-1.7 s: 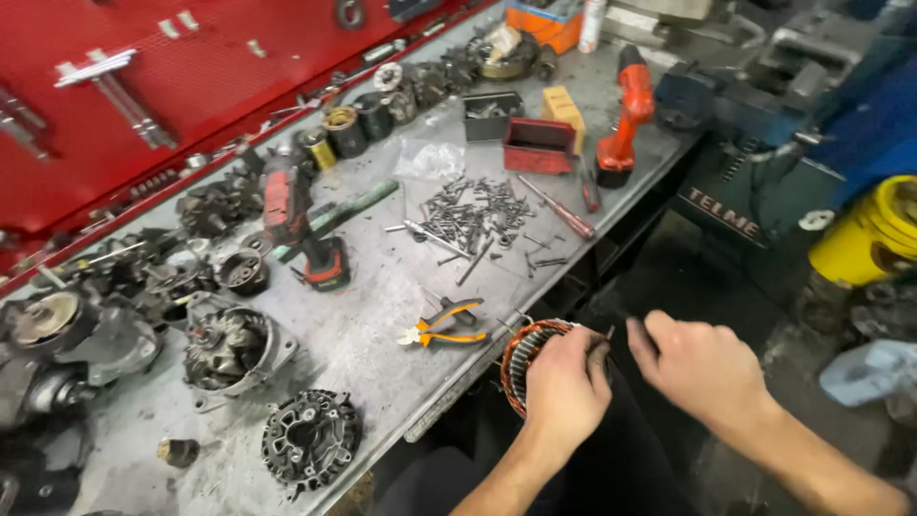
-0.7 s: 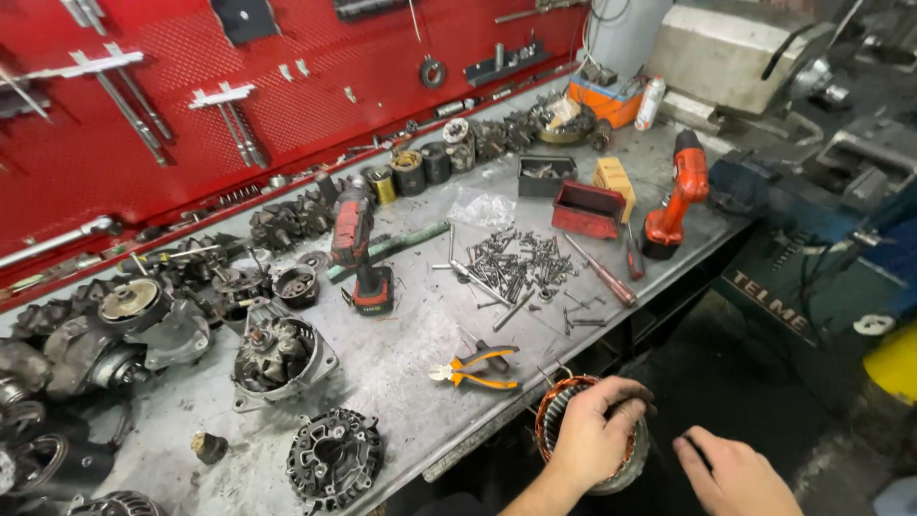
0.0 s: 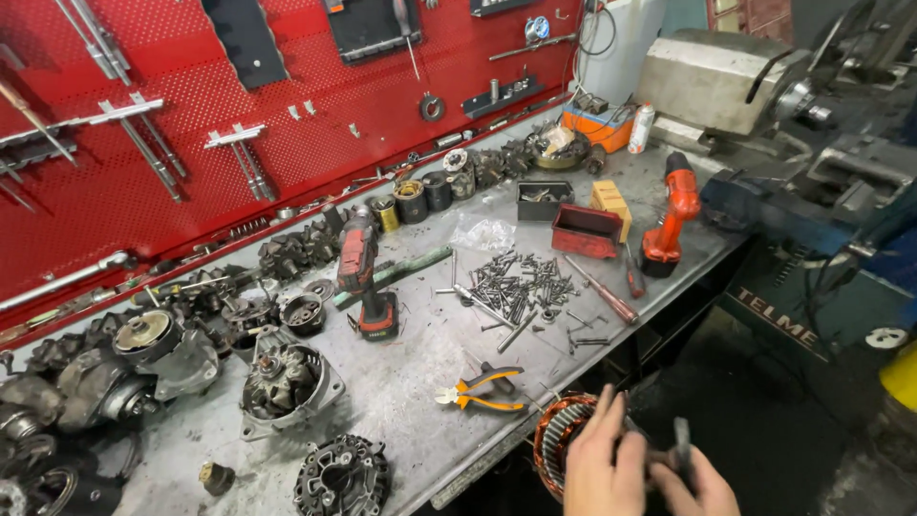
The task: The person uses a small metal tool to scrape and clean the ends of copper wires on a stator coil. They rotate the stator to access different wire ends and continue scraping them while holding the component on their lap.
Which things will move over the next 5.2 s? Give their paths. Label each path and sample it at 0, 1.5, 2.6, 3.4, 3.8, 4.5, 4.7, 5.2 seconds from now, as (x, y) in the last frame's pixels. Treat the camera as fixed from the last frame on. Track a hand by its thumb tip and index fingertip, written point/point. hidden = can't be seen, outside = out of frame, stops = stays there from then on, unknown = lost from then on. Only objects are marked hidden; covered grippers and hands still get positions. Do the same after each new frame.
copper-wound stator ring: (570, 444) outside (628, 502) (637, 512) outside outside outside outside
small dark metal scraping tool: (682, 447) (717, 429) (659, 368) (670, 400) (664, 416) (676, 414) (664, 453) (676, 460)
left hand: (634, 436)/(618, 395) (565, 394)/(599, 412) (623, 425)/(632, 424) (638, 430)/(650, 432) (639, 433)/(650, 437) (645, 450)/(653, 451) (647, 457)/(655, 451) (663, 462)/(659, 462)
right hand: (657, 469)/(653, 454) (664, 466)/(695, 444) (633, 404)/(653, 384) (672, 403)/(715, 412) (667, 426)/(703, 425) (681, 422)/(711, 420) (670, 454)/(704, 456) (683, 465)/(717, 465)

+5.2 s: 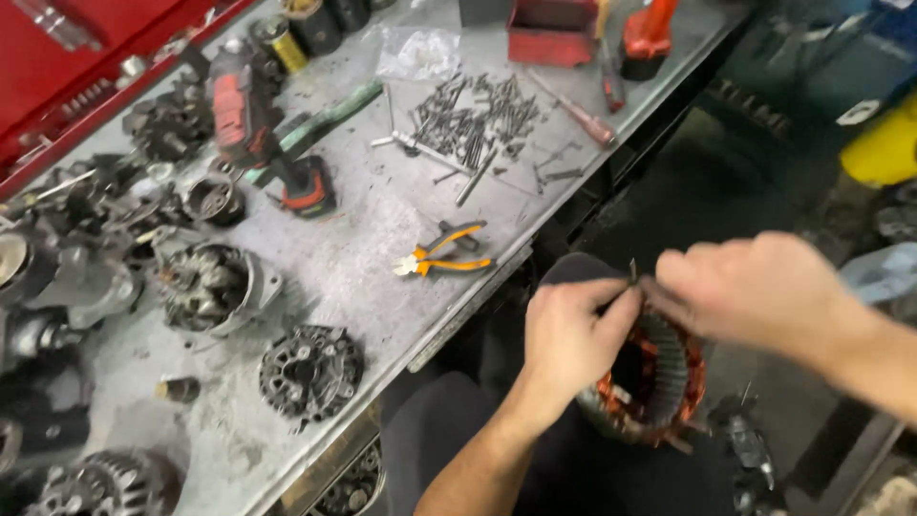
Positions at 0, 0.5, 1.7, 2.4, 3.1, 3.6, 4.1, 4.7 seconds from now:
copper-wound stator ring: (648, 376) (650, 372) (622, 378) (610, 376) (619, 380) (626, 384) (611, 372) (608, 378)
small dark metal scraping tool: (648, 285) (655, 287) (610, 286) (594, 287) (607, 269) (613, 267) (583, 247) (600, 288)
left hand: (635, 292)/(630, 291) (628, 286)/(625, 275) (598, 299)/(605, 289) (577, 305)/(586, 301) (590, 309)/(601, 309) (599, 313)/(603, 308) (582, 302)/(592, 300) (584, 305)/(585, 303)
right hand: (655, 289)/(694, 283) (659, 289)/(704, 285) (618, 302)/(665, 287) (596, 290)/(629, 273) (607, 278)/(637, 262) (610, 272)/(644, 262) (591, 247)/(637, 242) (595, 296)/(635, 286)

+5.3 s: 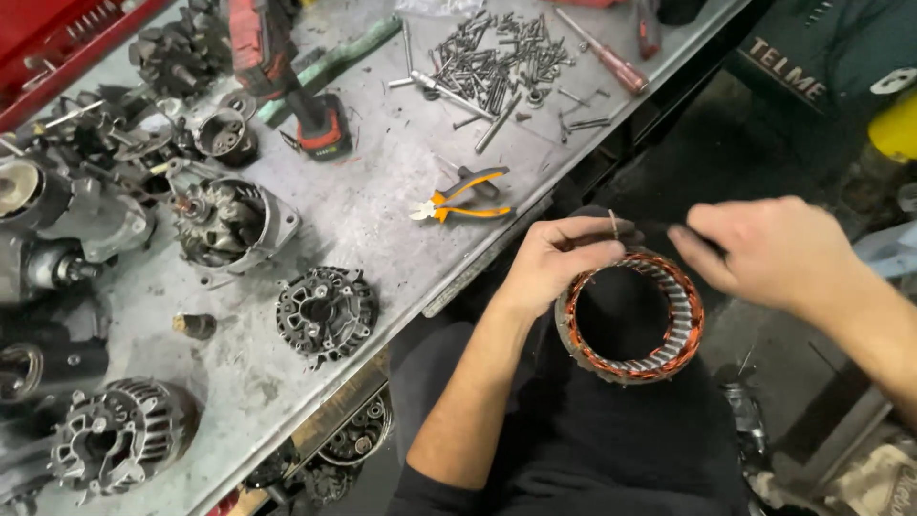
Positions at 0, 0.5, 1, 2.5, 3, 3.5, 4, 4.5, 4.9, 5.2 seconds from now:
copper-wound stator ring: (630, 317) (633, 318) (629, 319) (613, 271) (549, 258) (562, 279) (525, 292) (534, 282) (550, 293) (572, 308)
small dark metal scraping tool: (673, 232) (695, 270) (720, 300) (642, 353) (655, 260) (639, 216) (630, 217) (641, 220) (654, 203) (647, 230)
left hand: (616, 249)/(628, 226) (623, 243)/(623, 215) (550, 292)/(584, 253) (565, 251)/(552, 227) (527, 226)/(532, 201) (601, 228)/(586, 219) (619, 241)/(599, 261) (625, 248)/(605, 271) (630, 250)/(605, 250) (619, 248)/(598, 262)
right hand: (675, 238)/(718, 242) (700, 286)/(702, 292) (690, 382)/(690, 294) (655, 339)/(649, 338) (657, 272)/(645, 302) (640, 224)/(662, 242) (632, 229)/(678, 242) (644, 234)/(687, 242) (673, 225)/(672, 204) (651, 245)/(653, 231)

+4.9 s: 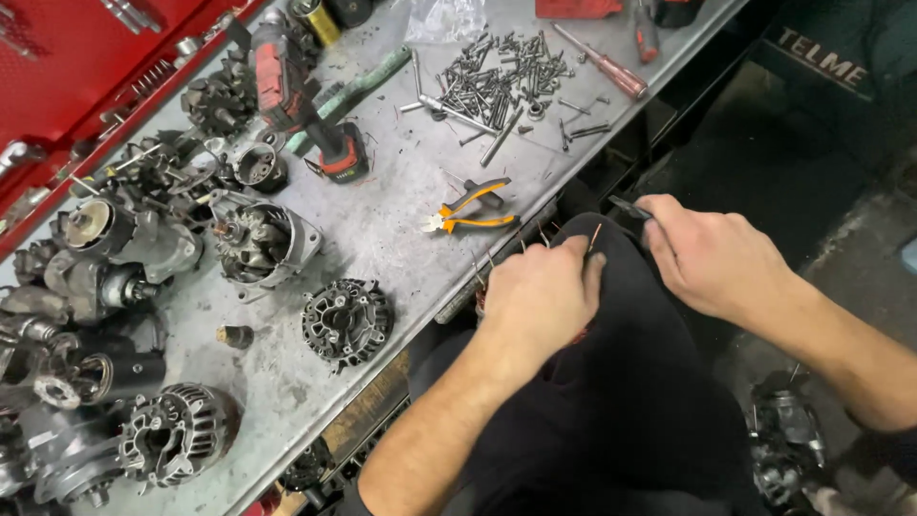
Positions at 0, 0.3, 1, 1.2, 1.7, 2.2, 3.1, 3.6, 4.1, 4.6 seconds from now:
copper-wound stator ring: (527, 301) (547, 314) (544, 309) (532, 306) (523, 292) (526, 288) (520, 287) (520, 290) (532, 297) (530, 295)
small dark metal scraping tool: (629, 209) (618, 237) (623, 220) (610, 244) (626, 229) (605, 243) (599, 260) (604, 254) (635, 266) (640, 258)
left hand: (600, 257)/(580, 258) (588, 256)/(573, 269) (585, 263)/(566, 282) (588, 265)/(570, 285) (594, 270)/(580, 288) (595, 266)/(577, 283) (589, 276)/(574, 283) (594, 278)/(573, 291) (604, 298)/(598, 296) (601, 288)/(594, 289)
right hand: (648, 230)/(648, 209) (621, 251)/(624, 237) (619, 222)/(659, 237) (608, 248)/(645, 255) (629, 234)/(665, 244) (607, 256)/(642, 263) (600, 267)/(633, 275) (612, 261)/(640, 266) (636, 274)/(667, 279) (633, 265)/(672, 274)

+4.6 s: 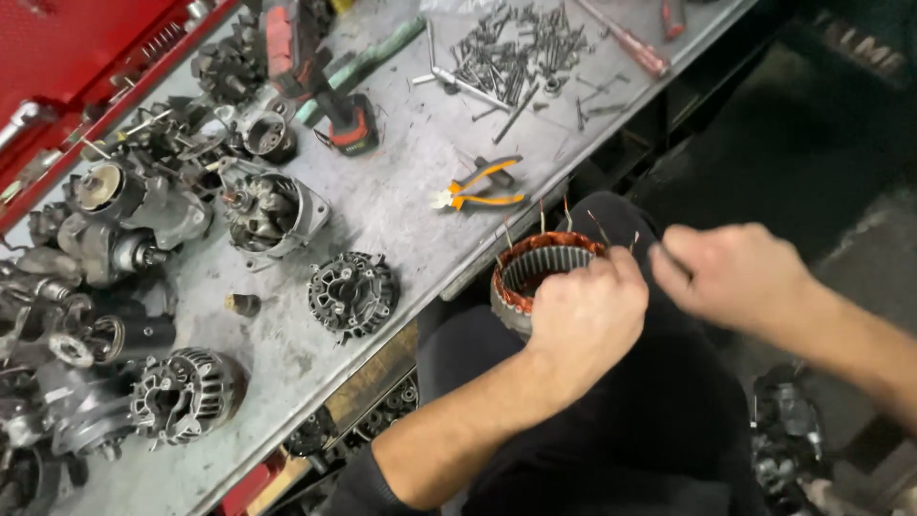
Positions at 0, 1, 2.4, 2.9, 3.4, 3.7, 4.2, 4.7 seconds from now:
copper-wound stator ring: (545, 281) (548, 288) (560, 257) (635, 310) (618, 294) (594, 298) (560, 308) (558, 294)
small dark metal scraping tool: (659, 249) (652, 240) (683, 251) (711, 295) (673, 280) (659, 292) (572, 203) (569, 185)
left hand: (618, 277)/(610, 278) (626, 280)/(611, 295) (627, 252)/(600, 273) (656, 257)/(685, 232) (624, 236)/(618, 213) (567, 232)/(565, 226) (547, 248)/(561, 240) (535, 241)/(550, 238)
right hand: (652, 256)/(692, 267) (655, 254)/(690, 263) (656, 300)/(689, 269) (659, 314)/(710, 280) (606, 319)/(671, 263) (615, 309)/(644, 269) (589, 211)/(584, 195) (568, 201)/(601, 189)

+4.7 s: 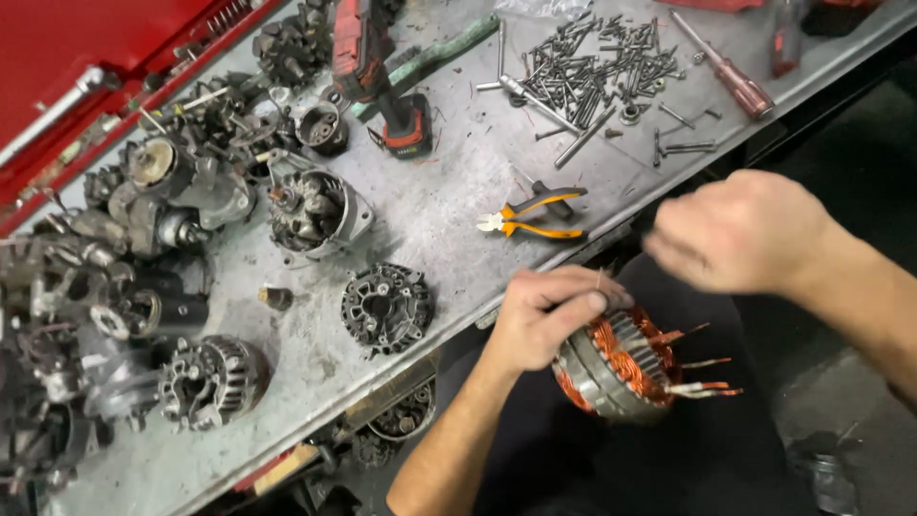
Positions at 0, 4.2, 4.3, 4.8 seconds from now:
copper-wound stator ring: (616, 364) (545, 359) (555, 348) (625, 347)
small dark metal scraping tool: (642, 241) hidden hidden (760, 355)
left hand: (595, 301)/(613, 299) (561, 308)/(554, 299) (566, 295)/(561, 295) (597, 257)/(606, 265)
right hand: (638, 258)/(680, 252) (719, 281)/(702, 285) (706, 308)/(692, 310) (716, 363)/(722, 360)

